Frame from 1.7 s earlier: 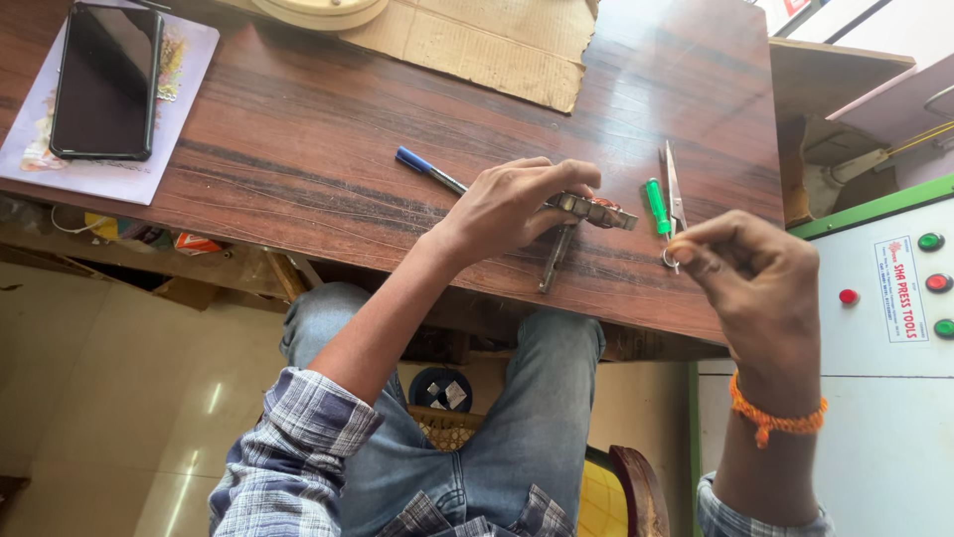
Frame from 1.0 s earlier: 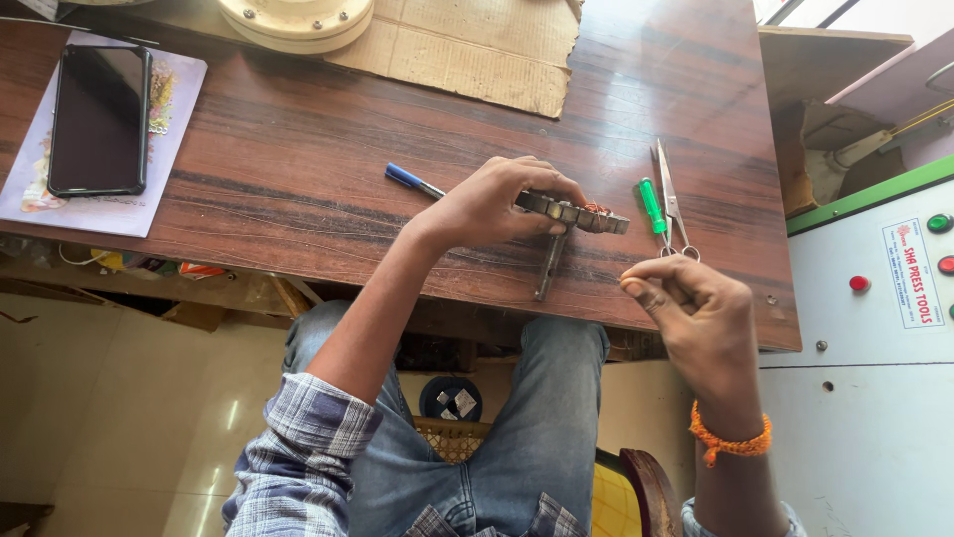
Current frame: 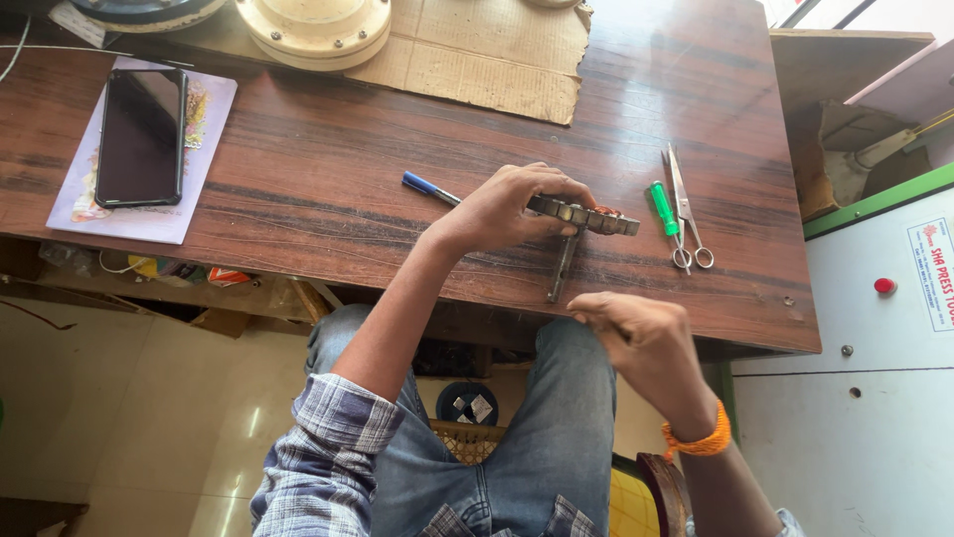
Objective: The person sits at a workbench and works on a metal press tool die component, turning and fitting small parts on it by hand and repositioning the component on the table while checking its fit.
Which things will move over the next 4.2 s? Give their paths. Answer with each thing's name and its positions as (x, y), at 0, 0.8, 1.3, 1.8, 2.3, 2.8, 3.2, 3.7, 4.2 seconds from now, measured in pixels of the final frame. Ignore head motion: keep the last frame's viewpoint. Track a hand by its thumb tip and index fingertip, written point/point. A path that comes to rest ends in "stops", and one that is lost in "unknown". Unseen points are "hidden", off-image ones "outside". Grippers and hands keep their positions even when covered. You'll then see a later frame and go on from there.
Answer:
thin copper wire: hidden hidden hidden (599, 185) (607, 212) (617, 245) hidden hidden hidden
left hand: (574, 236)/(595, 203) (537, 290)/(556, 275) (568, 258)/(563, 250) (566, 236)/(566, 239) (577, 233)/(609, 152) (580, 230)/(607, 190) (580, 231)/(602, 198) (548, 293)/(574, 275) (569, 237)/(570, 234)
right hand: (587, 317)/(575, 300) (588, 349)/(578, 339) (602, 203)/(603, 198) (616, 169)/(618, 164) (707, 168)/(704, 171) (643, 265)/(634, 256) (574, 304)/(568, 294) (592, 329)/(579, 317) (590, 173)/(589, 167)

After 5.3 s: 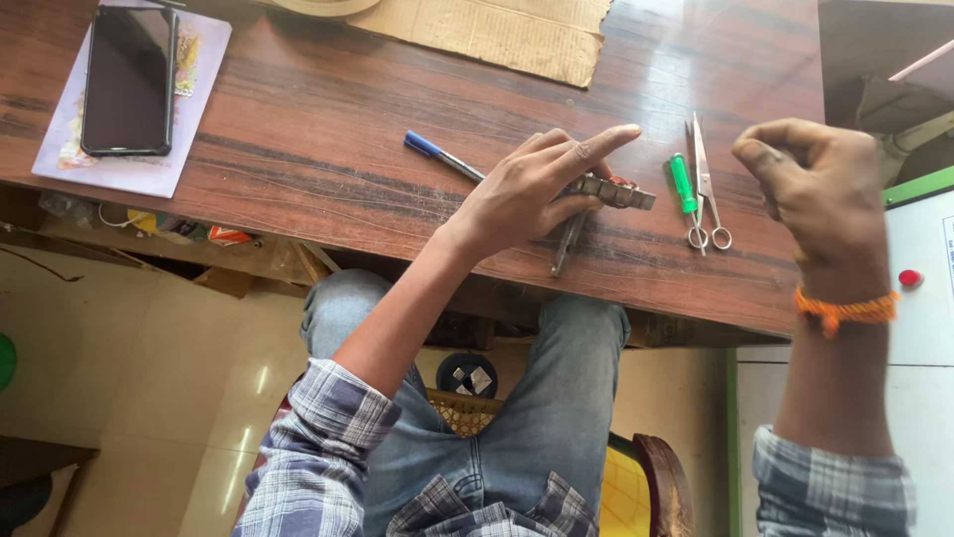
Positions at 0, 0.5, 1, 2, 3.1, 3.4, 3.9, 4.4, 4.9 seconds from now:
round metal stator with copper coils: (608, 191) (609, 191) (625, 192) (594, 179) (607, 189) (612, 189) (610, 189) (578, 175) (602, 179)
left hand: (599, 209)/(629, 122) (602, 205)/(625, 162) (579, 246)/(614, 217) (571, 200)/(575, 200) (603, 208)/(636, 125) (614, 206)/(635, 157) (590, 206)/(635, 198) (567, 228)/(565, 215) (589, 200)/(583, 196)
right hand: (739, 148)/(736, 146) (652, 251)/(646, 241) (580, 281)/(570, 269) (611, 131)/(615, 125) (718, 191)/(717, 185) (679, 215)/(677, 208) (577, 296)/(571, 286) (622, 191)/(618, 181) (638, 123)/(645, 113)

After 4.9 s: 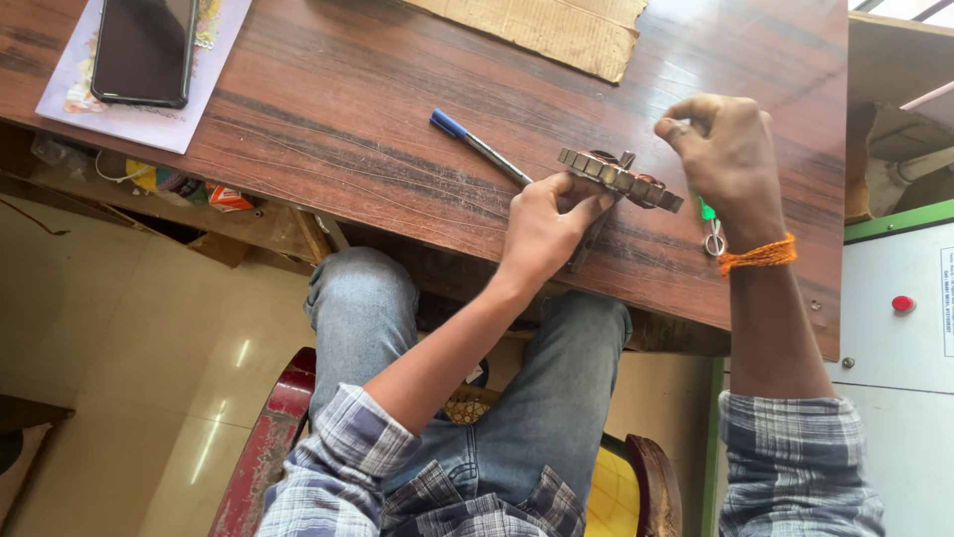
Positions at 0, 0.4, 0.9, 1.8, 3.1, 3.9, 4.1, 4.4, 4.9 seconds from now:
round metal stator with copper coils: (620, 179) (645, 192) (628, 187) (616, 177) (636, 187) (632, 186) (630, 184) (631, 184) (617, 178)
thin copper wire: hidden hidden hidden hidden (740, 180) (665, 236) (657, 244) hidden hidden
left hand: (605, 199)/(599, 194) (631, 204)/(656, 147) (623, 207)/(663, 118) (583, 258)/(599, 245) (624, 199)/(667, 125) (626, 194)/(680, 103) (622, 196)/(682, 97) (623, 195)/(684, 113) (574, 246)/(577, 243)
right hand: (662, 126)/(669, 116) (742, 156)/(741, 156) (761, 208)/(755, 206) (635, 304)/(623, 289) (837, 171)/(830, 175) (694, 273)/(691, 272) (688, 284)/(683, 276) (596, 308)/(589, 292) (612, 312)/(606, 299)

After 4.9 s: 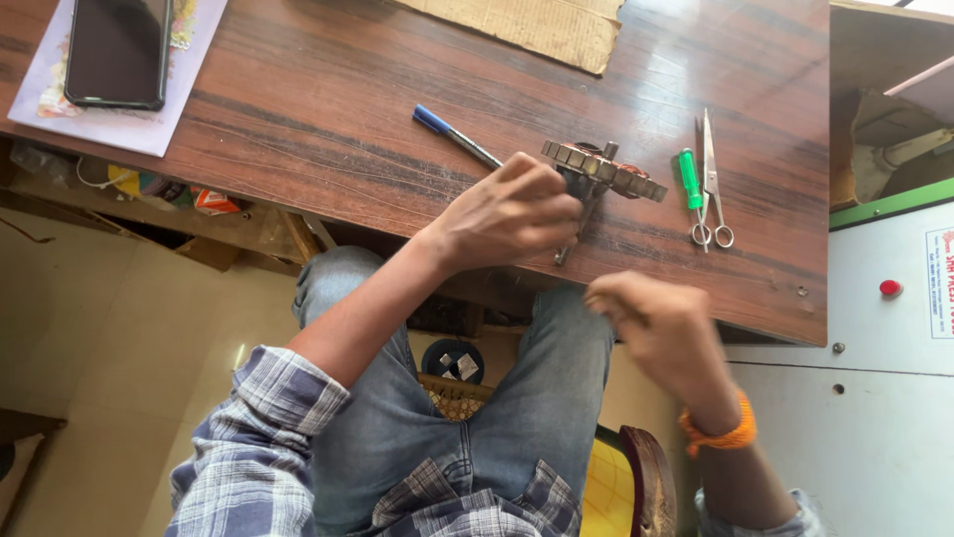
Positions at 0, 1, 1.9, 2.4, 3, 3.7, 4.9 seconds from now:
round metal stator with copper coils: (604, 170) (610, 168) (620, 176) (628, 172) (599, 163) (642, 183) (611, 167)
left hand: (563, 239)/(566, 236) (594, 184)/(582, 174) (619, 193)/(649, 146) (589, 232)/(623, 215) (583, 212)/(573, 204) (611, 206)/(632, 169) (585, 232)/(596, 221)
right hand: (602, 303)/(596, 291) (695, 127)/(700, 121) (644, 253)/(636, 238) (580, 278)/(572, 265) (627, 125)/(625, 114) (712, 154)/(713, 154) (607, 292)/(600, 280)

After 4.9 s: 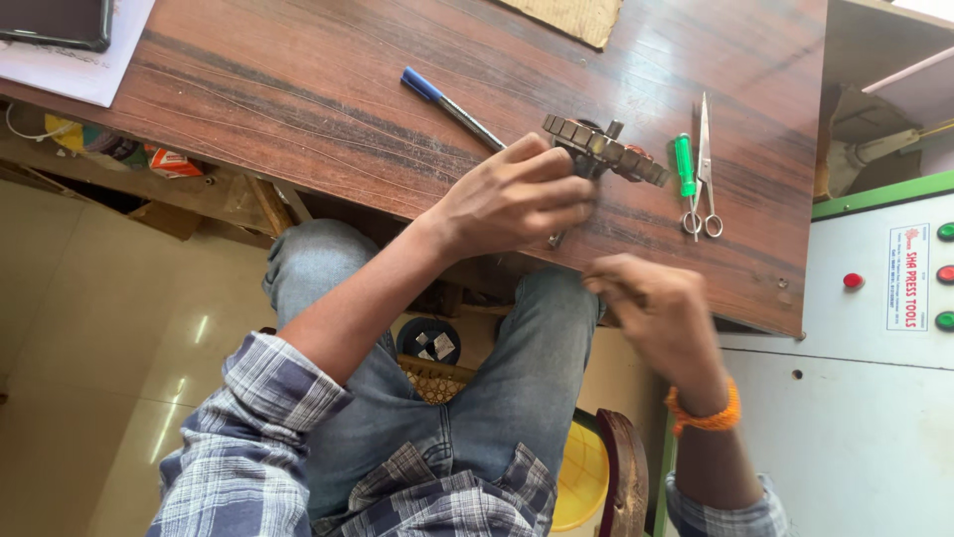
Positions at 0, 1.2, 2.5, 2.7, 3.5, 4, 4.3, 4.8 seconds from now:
round metal stator with copper coils: (605, 149) (637, 160) (608, 146) (596, 143) (615, 148) (613, 146) (616, 146) (637, 162)
left hand: (575, 216)/(587, 205) (607, 174)/(621, 137) (585, 204)/(585, 201) (590, 208)/(584, 197) (603, 181)/(597, 181) (597, 179)/(592, 175) (605, 162)/(601, 156) (611, 160)/(656, 113)
right hand: (595, 278)/(589, 265) (726, 126)/(730, 126) (625, 277)/(618, 264) (651, 162)/(654, 151) (658, 99)/(659, 102) (648, 76)/(650, 80) (666, 81)/(671, 79) (817, 112)/(821, 125)

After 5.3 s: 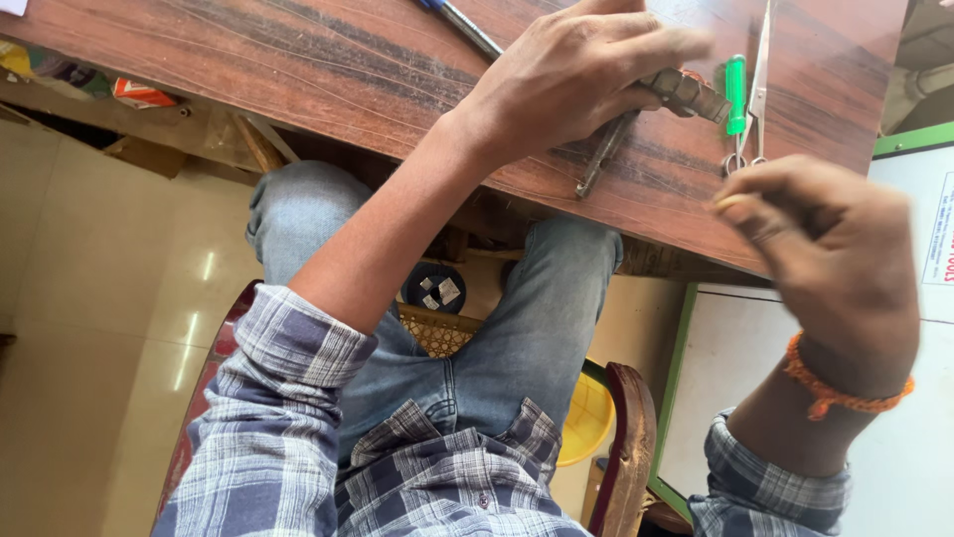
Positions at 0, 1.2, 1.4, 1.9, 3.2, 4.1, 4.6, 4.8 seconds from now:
round metal stator with copper coils: (683, 92) (668, 89) (658, 95) (652, 100) (623, 102) (618, 91) (612, 88) (606, 92)
left hand: (651, 102)/(707, 34) (646, 102)/(669, 63) (629, 109)/(665, 63) (626, 114)/(656, 64) (636, 146)/(719, 14) (568, 194)/(611, 144) (570, 168)/(604, 146) (549, 174)/(587, 192)
right hand: (728, 203)/(729, 193) (574, 227)/(580, 212) (560, 229)/(563, 213) (577, 267)/(585, 251) (603, 164)/(609, 161) (585, 169)/(584, 156) (567, 171)/(572, 149) (560, 180)/(559, 154)

